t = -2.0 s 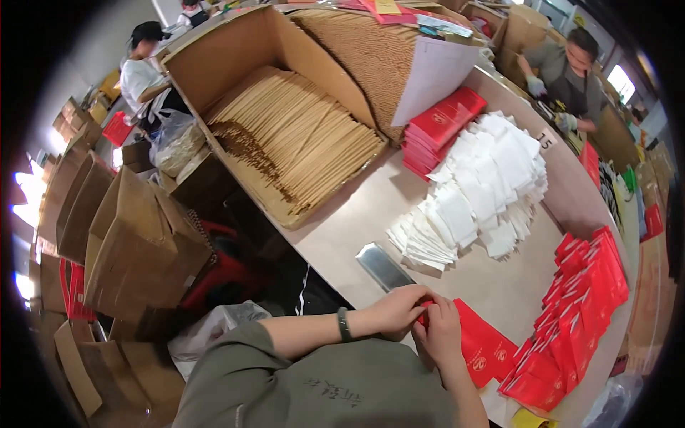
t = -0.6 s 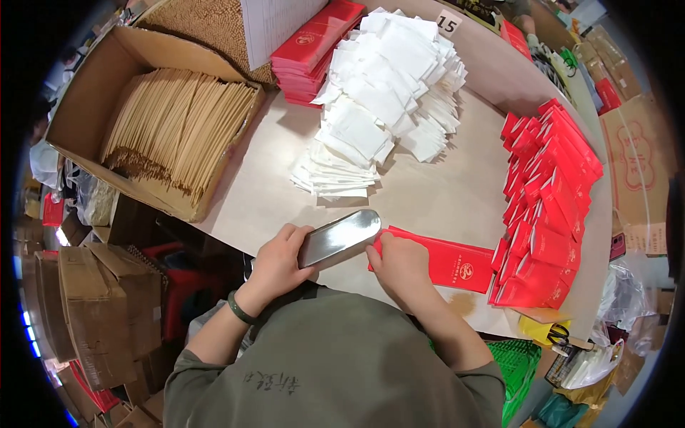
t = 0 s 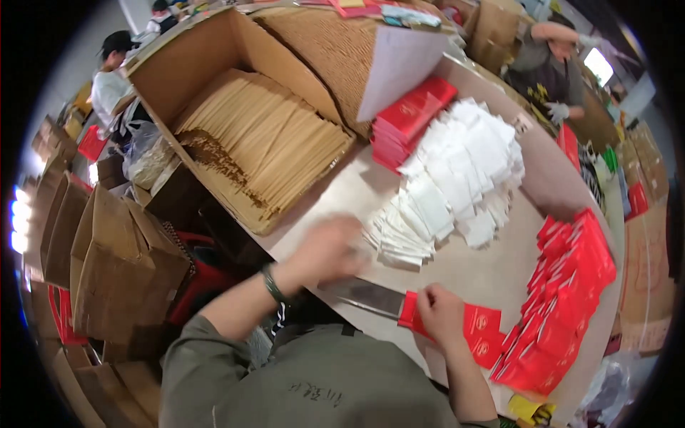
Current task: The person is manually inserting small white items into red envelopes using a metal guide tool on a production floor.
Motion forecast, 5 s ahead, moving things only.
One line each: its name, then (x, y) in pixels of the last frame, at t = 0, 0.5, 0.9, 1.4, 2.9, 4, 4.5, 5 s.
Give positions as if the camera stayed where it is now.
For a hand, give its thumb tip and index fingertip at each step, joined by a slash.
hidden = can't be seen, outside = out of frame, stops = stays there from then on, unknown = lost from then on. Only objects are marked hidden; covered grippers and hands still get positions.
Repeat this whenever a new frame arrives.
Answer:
metal guide tool: (364, 296) (364, 296) (364, 296) (364, 296) (440, 336) (363, 279) stops
red envelope: (476, 347) (476, 347) (476, 347) (476, 347) (472, 336) (456, 328) stops
pair of wooden chopsticks: hidden hidden (273, 140) (373, 233) hidden hidden hidden hidden
pair of wooden chopsticks: hidden hidden hidden hidden hidden hidden (278, 113) (371, 232)
small white packet: hidden hidden hidden hidden hidden (423, 217) (376, 282) (362, 293)
left hand: (355, 253)/(359, 224) (268, 163)/(267, 160) (281, 197)/(285, 193) (338, 254)/(339, 254) (398, 348)/(412, 328) (271, 170)/(269, 163) (260, 157)/(261, 157) (338, 262)/(336, 266)
right hand: (421, 291)/(425, 293) (436, 233)/(441, 231) (438, 230)/(442, 229) (393, 305)/(398, 301) (423, 330)/(434, 319) (435, 230)/(438, 230) (384, 305)/(383, 301) (377, 289)/(387, 289)

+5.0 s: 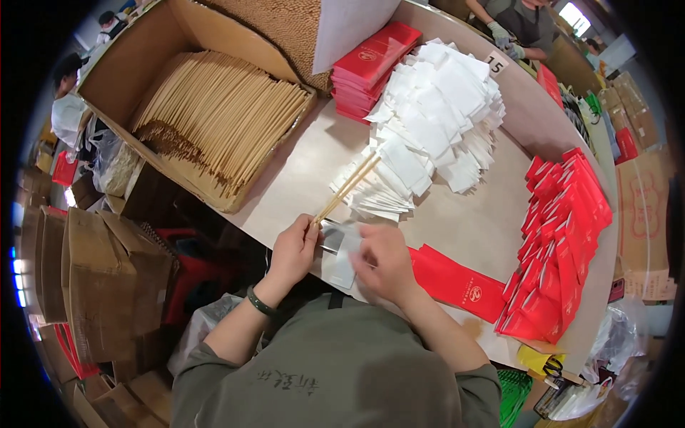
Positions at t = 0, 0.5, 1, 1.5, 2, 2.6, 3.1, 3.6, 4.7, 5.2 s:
metal guide tool: (337, 240) (337, 240) (337, 240) (337, 240) (353, 237) (385, 210) (432, 276) (389, 252) (375, 248) (375, 248)
red envelope: (449, 281) (449, 281) (452, 283) (444, 284) (474, 269) (469, 287) hidden hidden hidden hidden
red envelope: hidden hidden hidden (500, 295) (500, 295) (500, 295) (473, 288) (466, 285) (447, 284) (453, 284)
pair of wooden chopsticks: (346, 189) (307, 177) (337, 247) (370, 240) hidden hidden hidden hidden hidden hidden
small white packet: (346, 257) (341, 249) (341, 241) hidden hidden (384, 227) hidden hidden hidden hidden
small white packet: hidden hidden hidden hidden hidden hidden hidden hidden (391, 169) (354, 255)
left hand: (315, 227)/(314, 231) (283, 218)/(286, 224) (293, 232)/(287, 233) (360, 249)/(359, 238) (347, 254)/(357, 211) (365, 249)/(389, 206) (392, 302)/(395, 280) (352, 273)/(357, 235) (224, 133)/(225, 133) (305, 222)/(307, 224)
right hand: (360, 250)/(371, 248) (358, 264)/(356, 253) (387, 278)/(401, 268) (384, 276)/(394, 259) (385, 267)/(386, 253) (394, 262)/(404, 243) (422, 294)/(430, 267) (407, 264)/(416, 268) (402, 179)/(408, 185) (378, 269)/(388, 259)

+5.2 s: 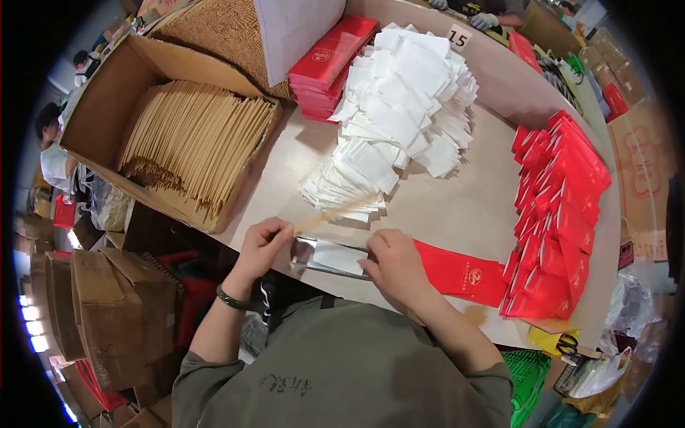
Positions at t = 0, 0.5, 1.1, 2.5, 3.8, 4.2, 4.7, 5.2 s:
metal guide tool: (335, 258) (335, 258) (370, 228) (332, 254) (332, 254) (332, 254) (332, 254) (360, 259)
red envelope: (447, 272) (434, 278) (566, 243) hidden hidden hidden hidden hidden
red envelope: hidden (440, 272) (440, 272) (440, 272) (440, 272) (440, 272) (428, 279) (481, 267)
pair of wooden chopsticks: (334, 213) (352, 242) hidden hidden hidden hidden hidden hidden
pair of wooden chopsticks: hidden hidden hidden hidden (284, 202) (315, 240) (345, 252) hidden
small white packet: hidden hidden hidden (371, 177) (336, 254) (337, 258) hidden hidden
small white packet: hidden hidden hidden hidden hidden (369, 189) (400, 199) (400, 199)
left hand: (286, 232)/(290, 233) (342, 244)/(338, 236) (340, 259)/(326, 244) (207, 176)/(204, 171) (248, 238)/(251, 240) (268, 253)/(268, 253) (327, 251)/(326, 241) (329, 273)/(328, 243)
right hand: (365, 268)/(374, 256) (375, 276)/(384, 257) (502, 223)/(509, 223) (387, 189)/(392, 190) (368, 261)/(372, 258) (398, 219)/(404, 211) (372, 283)/(381, 264) (429, 269)/(436, 264)

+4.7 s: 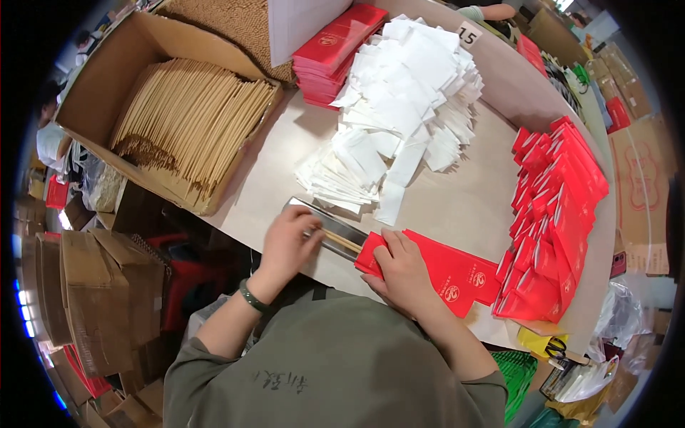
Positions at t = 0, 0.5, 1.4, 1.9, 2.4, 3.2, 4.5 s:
metal guide tool: (332, 229) (357, 249) (351, 252) (331, 240) (331, 240) (331, 240) (383, 237)
red envelope: (424, 274) (473, 264) hidden hidden hidden hidden hidden
red envelope: (477, 277) (469, 274) (451, 266) (441, 266) (441, 266) (431, 269) hidden
red envelope: hidden hidden hidden hidden hidden (485, 279) (455, 271)
small white packet: (398, 180) (398, 180) (398, 180) (398, 180) (355, 212) hidden hidden
left hand: (322, 239)/(322, 227) (324, 261)/(324, 230) (330, 271)/(340, 229) (218, 164)/(210, 149) (190, 150)/(190, 145) (332, 240)/(336, 232) (345, 261)/(345, 223)
right hand: (366, 274)/(378, 255) (425, 263)/(433, 259) (383, 255)/(389, 255) (423, 182)/(418, 196) (378, 223)/(379, 210) (366, 270)/(378, 253) (394, 252)/(405, 258)

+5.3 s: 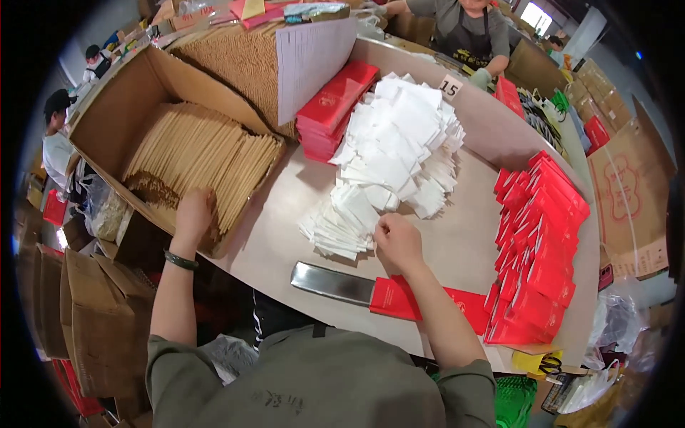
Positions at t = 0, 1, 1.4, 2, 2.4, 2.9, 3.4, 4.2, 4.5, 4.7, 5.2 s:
metal guide tool: (335, 285) (335, 285) (335, 285) (335, 285) (343, 279) (357, 251) (395, 321) (251, 227) (282, 239) (322, 249) (369, 270)
red envelope: (430, 305) (431, 306) (423, 312) (429, 308) (424, 307) (438, 276) (418, 322) (547, 209) (518, 207) (438, 272) (435, 311)
pair of wooden chopsticks: hidden (322, 281) (353, 276) hidden hidden hidden hidden hidden hidden hidden hidden
small white packet: (359, 212) (332, 280) (352, 282) hidden hidden hidden hidden hidden hidden hidden hidden
left hand: (209, 197)/(207, 190) (284, 275)/(285, 272) (343, 280)/(342, 265) (367, 310)/(368, 271) (347, 294)/(347, 262) (352, 300)/(346, 262) (366, 353)/(383, 318) (295, 252)/(291, 241) (306, 269)/(302, 260) (332, 284)/(326, 273) (361, 305)/(355, 291)
right hand: (377, 226)/(378, 225) (371, 312)/(382, 302) (366, 306)/(373, 291) (361, 309)/(358, 291) (364, 308)/(366, 291) (443, 259)/(473, 250) (416, 346)/(427, 321) (525, 230)/(535, 212) (488, 219)/(500, 199) (426, 262)/(435, 245) (445, 310)/(450, 288)

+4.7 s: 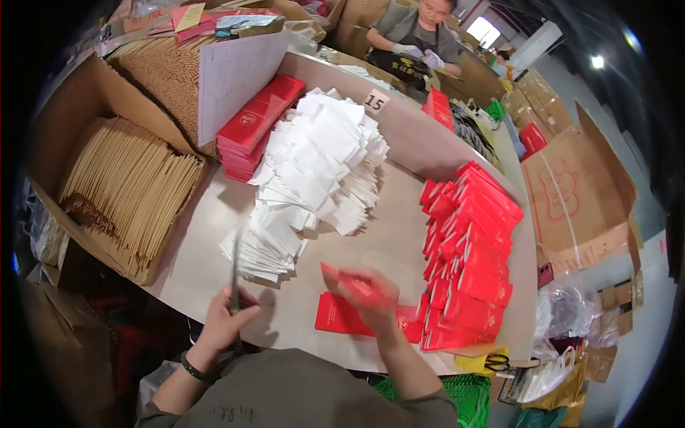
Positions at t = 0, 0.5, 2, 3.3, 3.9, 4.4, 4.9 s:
metal guide tool: (234, 280) (286, 296) (263, 303) (250, 289) (271, 289) (292, 317) (262, 292)
red envelope: (359, 289) (365, 329) hidden hidden hidden hidden hidden
red envelope: (366, 318) (366, 318) (362, 311) (347, 324) (423, 298) hidden hidden
red envelope: hidden hidden hidden (393, 318) (393, 318) (341, 319) (353, 313)
left hand: (254, 309)/(247, 298) (286, 327)/(280, 313) (241, 296)/(239, 267) (262, 305)/(258, 292) (249, 311)/(234, 292) (275, 355)/(284, 324) (243, 321)/(238, 293)
right hand: (343, 283)/(350, 265) (366, 330)/(368, 310) (304, 291)/(311, 294) (288, 329)/(295, 308) (354, 295)/(362, 292) (298, 332)/(297, 293) (299, 311)/(312, 315)

